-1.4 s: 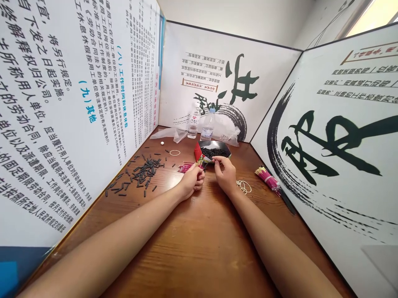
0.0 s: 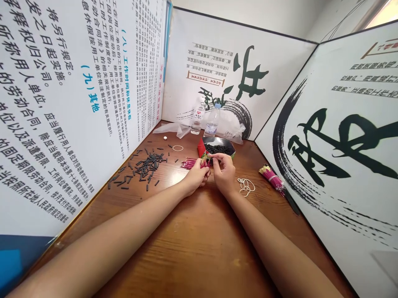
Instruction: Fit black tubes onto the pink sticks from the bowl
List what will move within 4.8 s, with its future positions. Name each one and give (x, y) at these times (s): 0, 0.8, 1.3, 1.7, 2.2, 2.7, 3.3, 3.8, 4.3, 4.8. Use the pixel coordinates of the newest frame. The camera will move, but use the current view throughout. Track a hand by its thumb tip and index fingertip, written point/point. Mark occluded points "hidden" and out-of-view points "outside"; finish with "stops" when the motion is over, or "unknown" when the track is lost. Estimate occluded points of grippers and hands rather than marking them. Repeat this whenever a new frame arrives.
right hand: (216, 159)/(211, 156) (216, 158)/(211, 157) (216, 159)/(213, 156) (213, 160)/(212, 154) (211, 162)/(208, 156) (209, 162)/(209, 155) (209, 162)/(208, 157) (219, 162)/(216, 154) (213, 163)/(212, 163) (213, 168)/(214, 163)

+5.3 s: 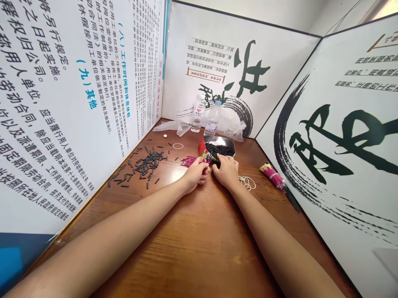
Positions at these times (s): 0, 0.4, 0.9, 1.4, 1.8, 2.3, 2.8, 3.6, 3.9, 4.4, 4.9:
left hand: (210, 166)/(206, 164) (208, 165)/(206, 166) (208, 161)/(206, 165) (209, 161)/(206, 164) (209, 160)/(206, 163) stops
right hand: (215, 164)/(216, 155) (215, 164)/(216, 155) (215, 165)/(216, 155) (217, 161)/(216, 153) (218, 157)/(212, 153) (215, 157)/(210, 154) (214, 158)/(209, 156) (211, 158)/(210, 152) stops

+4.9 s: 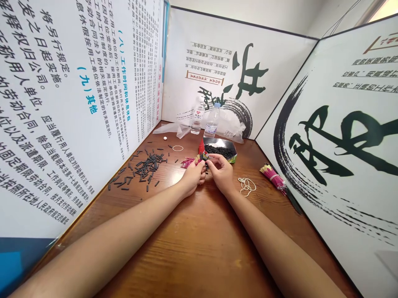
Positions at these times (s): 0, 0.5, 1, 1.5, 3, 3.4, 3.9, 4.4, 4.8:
left hand: (207, 160)/(203, 164) (206, 164)/(204, 165) (205, 165)/(202, 165) (208, 169)/(207, 164) (209, 164)/(202, 166) (211, 168)/(203, 167) (212, 167)/(204, 167) (210, 164)/(203, 165) (210, 163)/(204, 165)
right hand: (208, 161)/(208, 156) (213, 159)/(212, 157) (209, 167)/(202, 163) (210, 166)/(203, 155) (215, 157)/(215, 153) (215, 155)/(216, 155) (212, 157)/(213, 157) (208, 161)/(210, 156) (207, 161)/(209, 157)

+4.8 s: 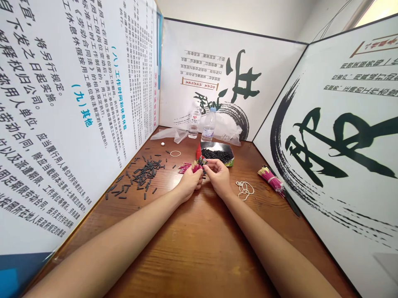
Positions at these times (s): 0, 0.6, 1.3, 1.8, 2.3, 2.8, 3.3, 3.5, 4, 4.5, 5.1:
right hand: (204, 166)/(206, 162) (202, 167)/(204, 164) (211, 172)/(209, 167) (210, 172)/(212, 164) (213, 170)/(216, 159) (214, 169)/(213, 163) (216, 164)/(209, 163) stops

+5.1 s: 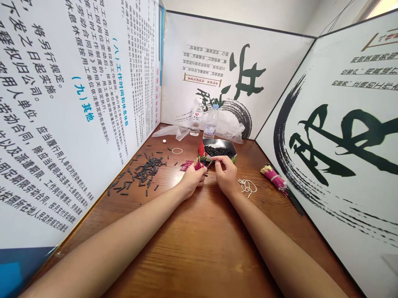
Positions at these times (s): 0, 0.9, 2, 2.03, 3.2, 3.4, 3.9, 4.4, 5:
left hand: (211, 168)/(203, 168) (211, 167)/(205, 168) (210, 165)/(204, 167) (210, 165)/(204, 167) (208, 167)/(203, 168) (206, 169)/(201, 168) (204, 165)/(201, 168) stops
right hand: (218, 161)/(211, 160) (210, 162)/(207, 155) (207, 162)/(209, 159) (207, 162)/(209, 159) (212, 170)/(211, 165) (212, 170)/(213, 165) (212, 170)/(211, 161) (211, 169)/(212, 161) (218, 160)/(213, 159)

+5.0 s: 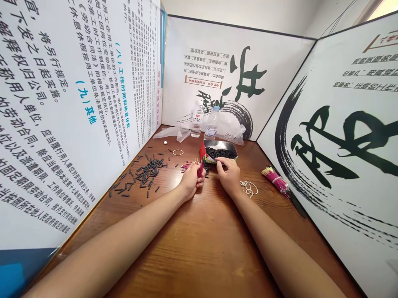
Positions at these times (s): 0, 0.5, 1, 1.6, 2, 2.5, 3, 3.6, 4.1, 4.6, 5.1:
right hand: (219, 162)/(214, 161) (216, 163)/(219, 169) (213, 164)/(213, 164) (213, 163)/(214, 162) (214, 166)/(215, 162) (210, 165)/(213, 162) (206, 167)/(209, 165) (206, 168)/(207, 166) (208, 167)/(206, 164) (208, 168)/(205, 161) (213, 171)/(213, 166)

